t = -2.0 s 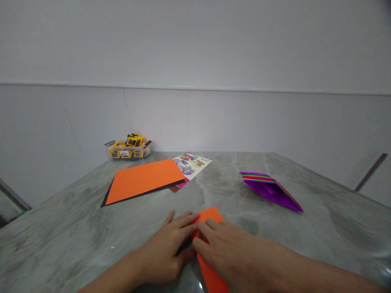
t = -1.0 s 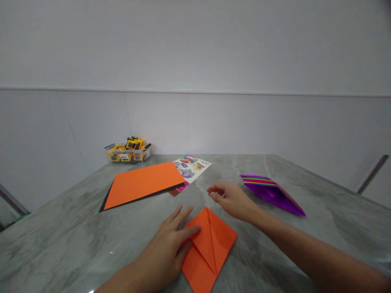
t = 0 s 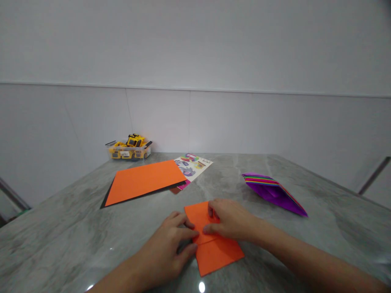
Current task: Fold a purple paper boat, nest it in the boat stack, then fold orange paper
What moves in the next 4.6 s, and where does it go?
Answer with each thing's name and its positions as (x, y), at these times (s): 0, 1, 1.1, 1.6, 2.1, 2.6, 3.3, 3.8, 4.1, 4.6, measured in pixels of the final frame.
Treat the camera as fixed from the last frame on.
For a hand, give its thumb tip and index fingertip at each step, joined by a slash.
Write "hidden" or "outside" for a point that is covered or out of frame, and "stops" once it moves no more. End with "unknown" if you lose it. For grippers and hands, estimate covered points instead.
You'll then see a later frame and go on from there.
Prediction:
folded orange paper: (211, 240) (206, 224) (205, 224) (220, 213) (209, 222) (204, 225) (194, 205) (188, 222) (192, 223) (199, 204)
left hand: (196, 246)/(203, 246) (187, 216)/(185, 221) (187, 218)/(185, 226) (198, 242)/(196, 249) (193, 230)/(192, 238) (194, 222)/(197, 239) (180, 245)/(209, 253) (170, 220)/(181, 221) (180, 227)/(189, 230) (192, 216)/(191, 215)
right hand: (206, 227)/(211, 216) (207, 212)/(213, 219) (206, 213)/(211, 220) (195, 214)/(205, 228) (199, 204)/(211, 218) (204, 198)/(212, 209) (203, 213)/(199, 185) (205, 239)/(183, 231) (201, 246)/(187, 240) (205, 207)/(198, 209)

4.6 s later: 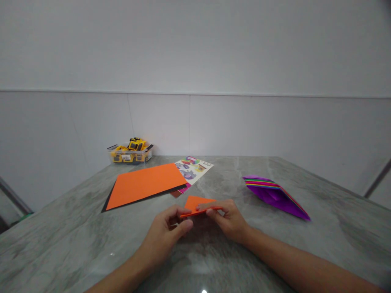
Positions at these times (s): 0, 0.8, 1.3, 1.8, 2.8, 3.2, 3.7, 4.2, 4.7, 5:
folded orange paper: (199, 208) (199, 228) (200, 231) (199, 232) (199, 235) stops
left hand: (193, 220)/(191, 219) (190, 236)/(196, 227) (187, 272)/(197, 224) (186, 276)/(197, 224) (184, 280)/(198, 226) stops
right hand: (206, 211)/(199, 213) (207, 225)/(206, 235) (204, 232)/(209, 239) (203, 232)/(212, 240) (202, 236)/(213, 243) (202, 237)/(216, 242) stops

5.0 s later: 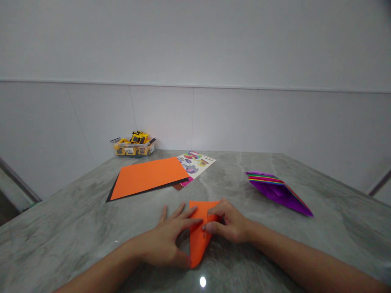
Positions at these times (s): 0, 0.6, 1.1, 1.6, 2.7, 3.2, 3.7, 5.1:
folded orange paper: (200, 227) (200, 227) (200, 229) (202, 211) (204, 201) (204, 205) stops
left hand: (188, 270)/(200, 219) (187, 269)/(201, 219) (185, 271)/(202, 217) (188, 200)/(190, 199) (197, 212)/(199, 208) (193, 209)/(198, 208) (184, 202)/(195, 207) (195, 211)/(196, 209)
right hand: (204, 229)/(220, 234) (204, 229)/(220, 233) (196, 218)/(210, 226) (207, 194)/(213, 209) (209, 194)/(212, 207) (210, 195)/(213, 211) (210, 196)/(214, 213) (210, 199)/(213, 214)

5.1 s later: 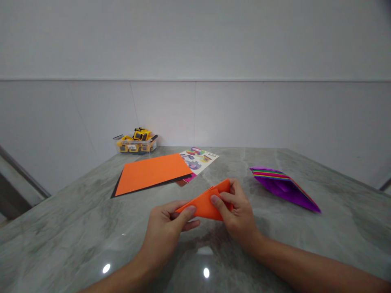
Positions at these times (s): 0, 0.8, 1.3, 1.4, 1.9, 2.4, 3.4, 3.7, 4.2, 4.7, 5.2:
folded orange paper: (207, 203) (205, 219) (205, 215) (202, 206) (203, 202) (204, 201) (205, 199) (203, 200) (200, 200) (201, 201) (196, 222)
left hand: (199, 207)/(200, 206) (207, 226)/(210, 241) (207, 222)/(208, 236) (202, 212)/(204, 221) (204, 209)/(203, 222) (203, 209)/(205, 223) (198, 210)/(199, 230) (194, 208)/(198, 223) (196, 208)/(196, 221) (196, 208)/(194, 222) (192, 200)/(194, 218)
right hand: (214, 195)/(217, 210) (207, 213)/(214, 225) (207, 208)/(209, 206) (210, 199)/(219, 181) (196, 213)/(203, 229) (195, 228)/(203, 247) (203, 209)/(210, 229) (207, 203)/(211, 226) (213, 191)/(216, 219) (218, 189)/(225, 216) (208, 219)/(217, 253)

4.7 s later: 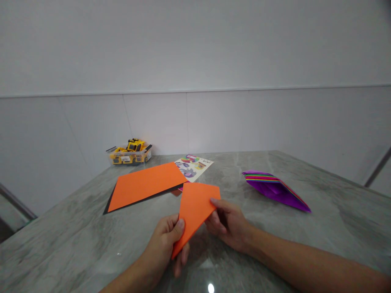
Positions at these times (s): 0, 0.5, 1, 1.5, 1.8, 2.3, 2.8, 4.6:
folded orange paper: (195, 211) (190, 233) (197, 234) (203, 241) (193, 228) (194, 232) (194, 231) (195, 235)
left hand: (190, 218)/(190, 234) (185, 210)/(189, 229) (188, 210)/(197, 233) (191, 211)/(196, 235) (181, 206)/(183, 233) (179, 208)/(186, 234) (179, 207)/(188, 233) (184, 205)/(190, 232)
right hand: (211, 197)/(219, 224) (201, 229)/(212, 264) (193, 242)/(204, 272) (186, 270)/outside (182, 248)/(196, 277) (180, 275)/outside (185, 281)/(177, 290) outside

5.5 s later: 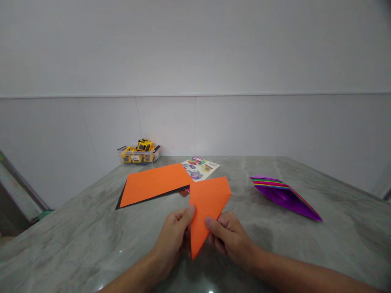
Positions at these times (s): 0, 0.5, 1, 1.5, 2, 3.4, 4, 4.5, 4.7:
folded orange paper: (206, 208) (208, 198) (205, 200) (206, 201) (202, 206) (215, 197) (217, 197) (220, 198) (211, 199)
left hand: (196, 206)/(203, 226) (210, 226)/(208, 236) (204, 225)/(199, 241) (204, 229)/(199, 241) (204, 223)/(204, 237) (212, 228)/(209, 254) (208, 222)/(196, 255) (211, 222)/(195, 255) (205, 219)/(190, 251)
right hand: (205, 220)/(212, 250) (207, 211)/(217, 234) (213, 198)/(223, 219) (221, 192)/(226, 212) (218, 193)/(225, 217) (205, 220)/(217, 252) (203, 217)/(219, 246) (204, 217)/(222, 251) (213, 202)/(224, 233)

